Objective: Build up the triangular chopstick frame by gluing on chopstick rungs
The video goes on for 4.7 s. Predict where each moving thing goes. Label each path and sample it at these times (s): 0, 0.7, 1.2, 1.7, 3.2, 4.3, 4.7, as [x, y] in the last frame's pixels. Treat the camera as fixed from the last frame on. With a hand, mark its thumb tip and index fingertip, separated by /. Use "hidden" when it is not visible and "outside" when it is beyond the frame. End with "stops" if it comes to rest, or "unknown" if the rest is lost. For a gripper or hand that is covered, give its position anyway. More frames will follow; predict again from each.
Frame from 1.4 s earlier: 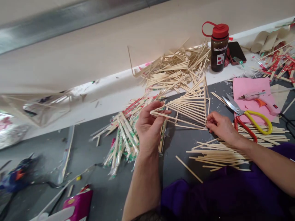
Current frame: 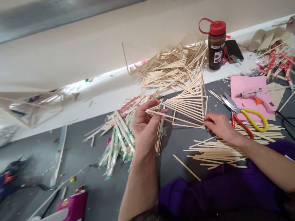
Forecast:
left hand: [164, 112]/[156, 102] [164, 112]/[155, 102] [162, 112]/[155, 103] [162, 113]/[155, 103] [162, 112]/[155, 102] [164, 112]/[156, 102] [159, 119]/[147, 100]
right hand: [206, 122]/[204, 125] [206, 123]/[204, 125] [206, 123]/[204, 126] [206, 123]/[204, 127] [207, 123]/[206, 128] [206, 124]/[205, 127] [209, 127]/[209, 133]

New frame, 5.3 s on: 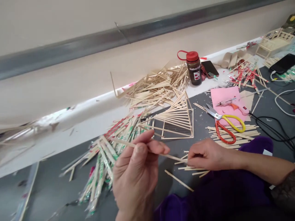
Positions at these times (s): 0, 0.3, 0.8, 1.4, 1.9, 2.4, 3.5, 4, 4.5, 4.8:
bare wooden chopstick: [159, 153] [176, 152] [174, 147] [160, 161] [157, 165] [162, 165] [171, 162] [172, 159] [176, 161] [175, 160]
scissors with red and yellow handles: [221, 120] [222, 121] [229, 120] [203, 139] [192, 147] [191, 150] [198, 148] [197, 146] [197, 149] [199, 147]
left hand: [141, 145]/[148, 133] [181, 138]/[188, 136] [180, 135]/[184, 128] [165, 146]/[170, 145] [161, 155]/[167, 153] [166, 157]/[170, 157] [177, 154]/[176, 155] [176, 153]/[178, 152] [180, 155]/[182, 154] [177, 154]/[181, 155]
right hand: [192, 159]/[193, 165] [229, 123]/[232, 122] [232, 123]/[237, 126] [209, 159]/[205, 141] [202, 165]/[193, 143] [202, 171]/[191, 146] [202, 153]/[197, 145] [200, 158]/[197, 143] [198, 161]/[198, 146] [201, 158]/[201, 146]

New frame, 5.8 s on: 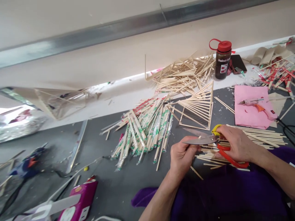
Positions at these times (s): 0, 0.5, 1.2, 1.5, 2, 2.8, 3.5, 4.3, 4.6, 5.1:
bare wooden chopstick: [193, 147] [192, 147] [194, 147] [193, 147] [194, 158] [191, 149] [192, 148] [196, 152] [194, 160] [195, 165]
scissors with red and yellow handles: [216, 141] [217, 141] [216, 139] [216, 141] [219, 142] [219, 139] [223, 137] [222, 139] [223, 140] [223, 141]
left hand: [197, 142]/[199, 143] [196, 142]/[199, 142] [198, 143]/[201, 145] [198, 142]/[200, 144] [201, 146]/[199, 149] [200, 140]/[199, 144] [201, 140]/[200, 143] [203, 143]/[203, 147] [204, 148]/[202, 150] [204, 149]/[205, 153]
right hand: [214, 154]/[215, 137] [215, 158]/[217, 139] [213, 155]/[214, 135] [213, 155]/[215, 137] [218, 161]/[219, 139] [219, 153]/[223, 139] [223, 150]/[225, 138] [223, 154]/[225, 140] [224, 158]/[224, 141] [227, 148]/[224, 142]

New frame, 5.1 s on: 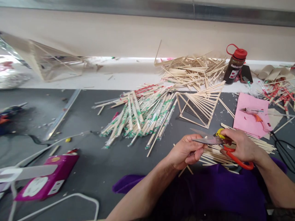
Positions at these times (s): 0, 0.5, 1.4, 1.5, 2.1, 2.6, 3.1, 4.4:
bare wooden chopstick: [192, 157] [193, 143] [194, 143] [194, 143] [195, 149] [194, 151] [195, 144] [195, 144]
left hand: [205, 143]/[203, 148] [204, 137]/[200, 141] [204, 135]/[202, 136] [206, 137]/[203, 138] [208, 141]/[205, 143] [209, 142]/[203, 142] [205, 137]/[200, 140] [204, 140]/[200, 143]
right hand: [223, 149]/[221, 143] [219, 146]/[220, 140] [217, 148]/[220, 138] [216, 151]/[219, 137] [215, 158]/[217, 138] [215, 161]/[218, 140] [213, 151]/[218, 138] [212, 150]/[216, 137]

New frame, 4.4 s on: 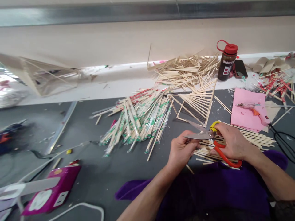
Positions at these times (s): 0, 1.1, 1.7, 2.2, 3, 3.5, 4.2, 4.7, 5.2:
bare wooden chopstick: [192, 144] [192, 157] [191, 144] [191, 156] [191, 147] [190, 156] [190, 158] [189, 146] [191, 158]
scissors with red and yellow handles: [212, 136] [214, 140] [213, 137] [216, 140] [215, 138] [216, 140] [217, 141] [215, 138] [217, 141]
left hand: [201, 139]/[197, 142] [202, 143]/[198, 146] [199, 137]/[197, 141] [202, 145]/[197, 146] [201, 139]/[196, 143] [202, 143]/[199, 147] [201, 145]/[199, 149] [200, 137]/[196, 141] [200, 143]/[198, 148]
right hand: [210, 149]/[214, 135] [213, 161]/[214, 139] [209, 150]/[213, 136] [215, 159]/[216, 137] [212, 154]/[215, 137] [215, 157]/[217, 138] [216, 158]/[217, 139] [212, 153]/[217, 139] [215, 158]/[217, 140]

